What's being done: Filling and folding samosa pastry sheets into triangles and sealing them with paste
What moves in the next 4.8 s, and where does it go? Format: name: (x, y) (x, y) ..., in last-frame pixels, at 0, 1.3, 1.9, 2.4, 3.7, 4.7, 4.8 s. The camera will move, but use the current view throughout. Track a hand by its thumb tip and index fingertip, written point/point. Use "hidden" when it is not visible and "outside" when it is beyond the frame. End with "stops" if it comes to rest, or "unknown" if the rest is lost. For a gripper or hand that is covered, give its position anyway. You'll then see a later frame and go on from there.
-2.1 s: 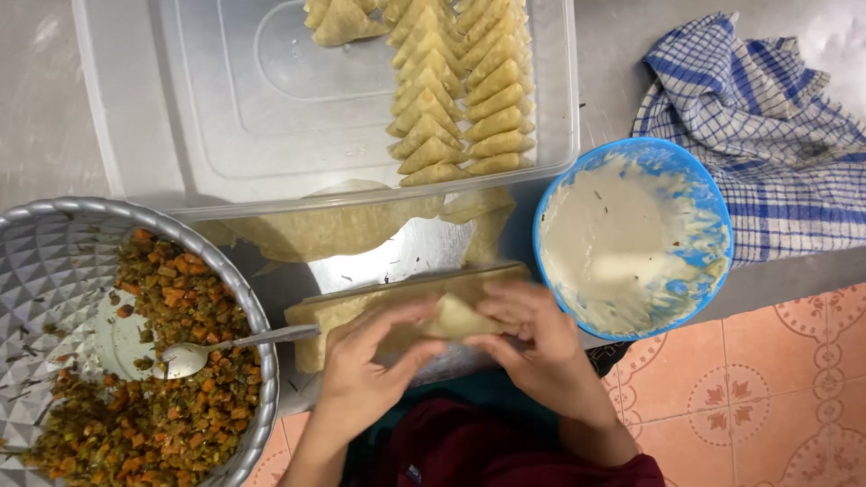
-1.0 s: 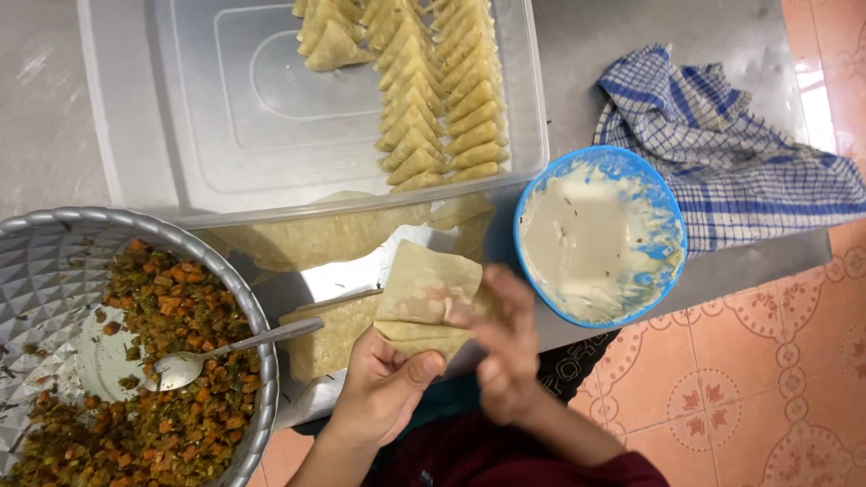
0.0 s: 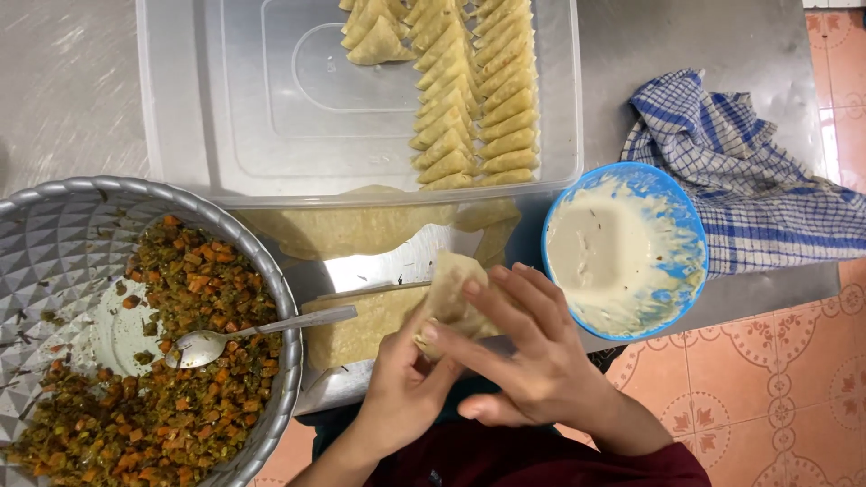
triangular samosa pastry: (451, 306) (458, 366) (433, 346) (452, 338) (461, 348) (456, 344) (464, 347)
left hand: (464, 347)/(460, 286) (477, 416)/(490, 355) (440, 396)/(458, 334) (456, 375)/(464, 314) (461, 362)/(462, 364) (456, 345)/(446, 325) (455, 342)/(450, 329)
right hand: (466, 413)/(436, 334) (567, 385)/(476, 328) (538, 381)/(503, 319) (481, 360)/(521, 308) (515, 338)/(508, 298) (492, 355)/(512, 330) (497, 351)/(515, 333)

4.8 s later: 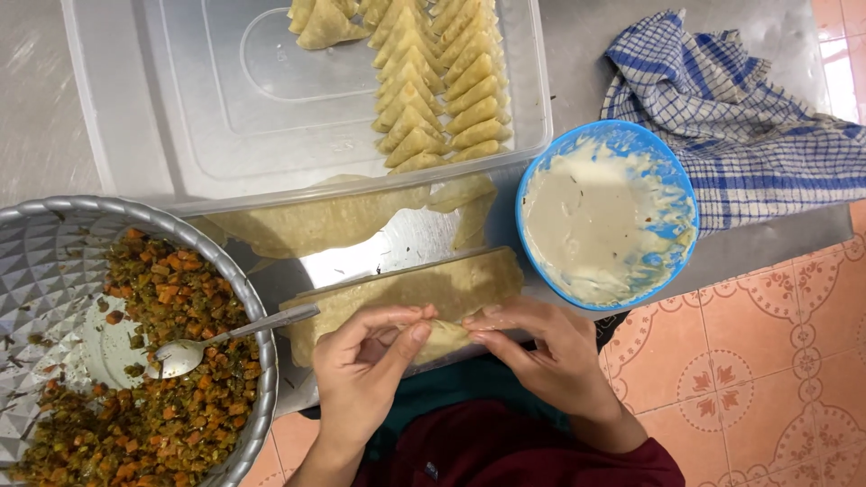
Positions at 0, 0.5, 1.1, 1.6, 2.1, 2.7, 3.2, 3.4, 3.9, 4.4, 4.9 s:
triangular samosa pastry: (441, 334) (450, 344) (337, 36) (328, 35) (329, 46) stops
triangular samosa pastry: (403, 292) (403, 292) (403, 292) (403, 292) (403, 292) (382, 316) (384, 330) (369, 329) (405, 318) (480, 366) (466, 279)
left hand: (426, 331)/(420, 318) (456, 377)/(437, 315) (321, 50)/(326, 14) (316, 24)/(313, 15) (418, 415)/(427, 388) (350, 350)/(352, 338) (399, 360)/(378, 328) (392, 348)/(357, 325) (341, 342)/(328, 323) (461, 417)/(446, 330) (443, 305)/(431, 284)
right hand: (472, 336)/(486, 316) (489, 340)/(489, 332) (438, 271)/(431, 256) (409, 283)/(410, 257) (445, 283)/(421, 282) (432, 294)/(427, 293) (396, 367)/(415, 302) (394, 345)/(398, 302) (446, 310)/(444, 308) (541, 352)/(566, 343) (476, 290)/(508, 231)

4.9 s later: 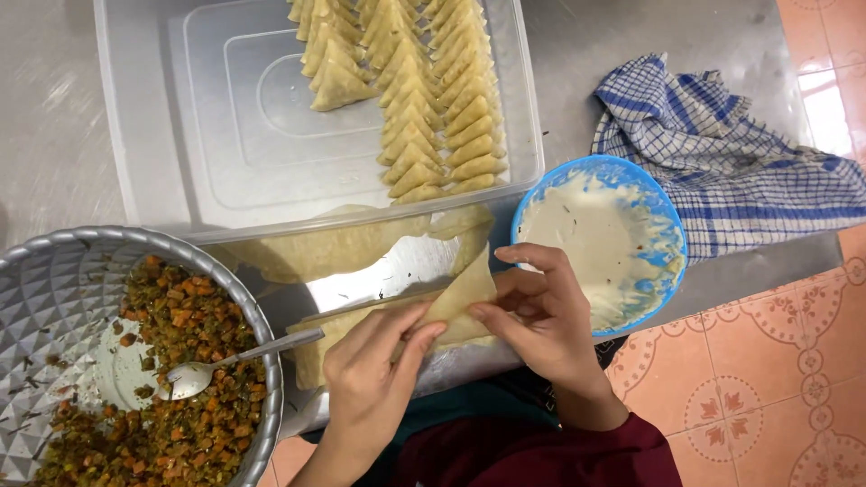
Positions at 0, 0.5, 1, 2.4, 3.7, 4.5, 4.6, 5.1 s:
triangular samosa pastry: (463, 303) (483, 337) (460, 350) outside (78, 473) outside outside (110, 485)
metal spoon: (234, 360) (234, 360) (234, 360) (120, 324) (181, 436) (244, 364) (247, 358) (163, 464)
left hand: (441, 329)/(429, 308) (430, 344)/(421, 327) (412, 380)/(434, 333) outside outside/(102, 469) outside outside/(56, 485) outside
right hand: (473, 314)/(503, 258) (496, 340)/(500, 299) (477, 360)/(488, 339) (136, 308)/(70, 340) outside (238, 357)/(208, 371) (229, 353)/(213, 362) outside

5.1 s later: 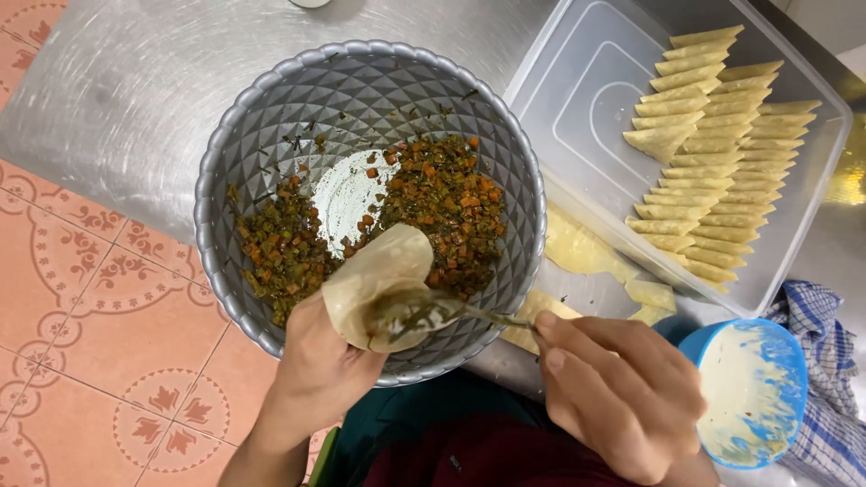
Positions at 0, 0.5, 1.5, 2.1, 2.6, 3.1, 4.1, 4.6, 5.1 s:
triangular samosa pastry: (382, 289) (390, 299) (688, 382) (665, 370) (656, 362) (642, 366) (654, 401) (600, 416) (614, 368)
metal spoon: (471, 313) (473, 263) (477, 271) stops
left hand: (403, 315)/(397, 288) (385, 323)/(398, 307) (691, 411)/(718, 412) (682, 399)/(688, 391) (687, 426)/(652, 379) (638, 405)/(621, 369) (623, 414)/(618, 378) (590, 431)/(605, 396) (606, 397)/(602, 366)
right hand: (543, 348)/(564, 355) (528, 288)/(514, 292) (660, 418)/(649, 395) (669, 395)/(683, 371) (664, 409)/(692, 365) (652, 407)/(694, 382) (652, 418)/(707, 394) (606, 437)/(615, 396) (725, 398)/(720, 383)

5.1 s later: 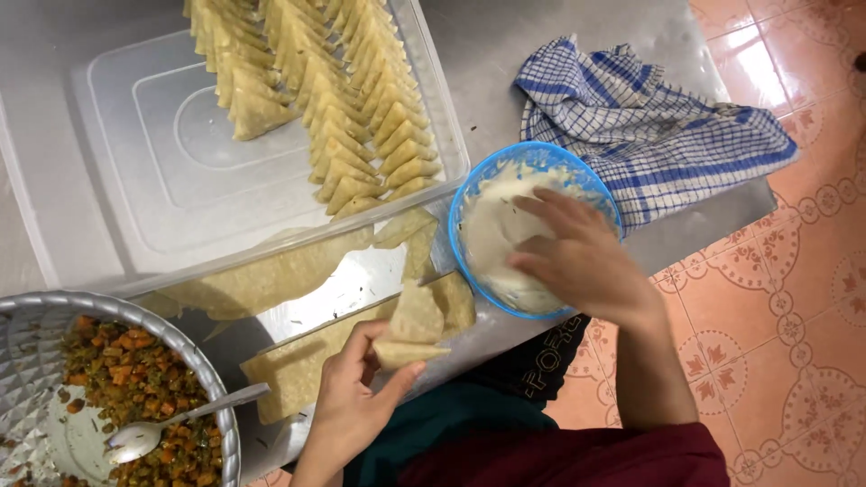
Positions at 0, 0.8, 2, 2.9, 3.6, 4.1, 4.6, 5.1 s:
triangular samosa pastry: (411, 330) (382, 328) (392, 340) (391, 376) (378, 389) (393, 358) (397, 367) (391, 379)
left hand: (422, 363)/(402, 339) (390, 368)/(381, 320) (410, 375)/(402, 326) (403, 423)/(407, 358) (377, 446)/(396, 369) (395, 399)/(405, 360) (379, 395)/(382, 388) (400, 396)/(393, 387)
right hand: (515, 258)/(516, 239) (495, 345)/(474, 305) (428, 427)/(385, 356) (570, 244)/(566, 211) (443, 417)/(420, 346) (426, 383)/(451, 329) (426, 380)/(442, 310) (445, 352)/(434, 313)

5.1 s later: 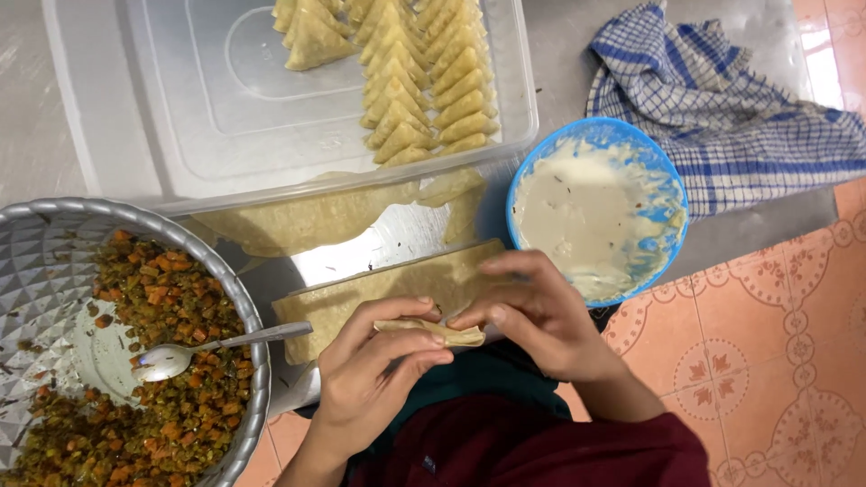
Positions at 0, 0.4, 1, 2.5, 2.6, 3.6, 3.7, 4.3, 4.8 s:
triangular samosa pastry: (433, 333) (436, 348) (440, 323) (782, 271) (821, 264) (321, 57) (322, 54) (313, 49) (303, 63)
left hand: (442, 351)/(437, 340) (437, 368)/(436, 324) (433, 329)/(423, 323) outside/(435, 403) (495, 426)/(487, 366) (285, 48)/(296, 44) (291, 44)/(299, 38) (293, 50)/(289, 17) (396, 420)/(393, 386)
right hand: (491, 314)/(483, 273) (474, 357)/(440, 286) (465, 339)/(475, 312) (851, 286)/outside outside/(864, 265) (443, 282)/(439, 256) (444, 278)/(441, 253) (447, 271)/(443, 263) (486, 309)/(453, 278)

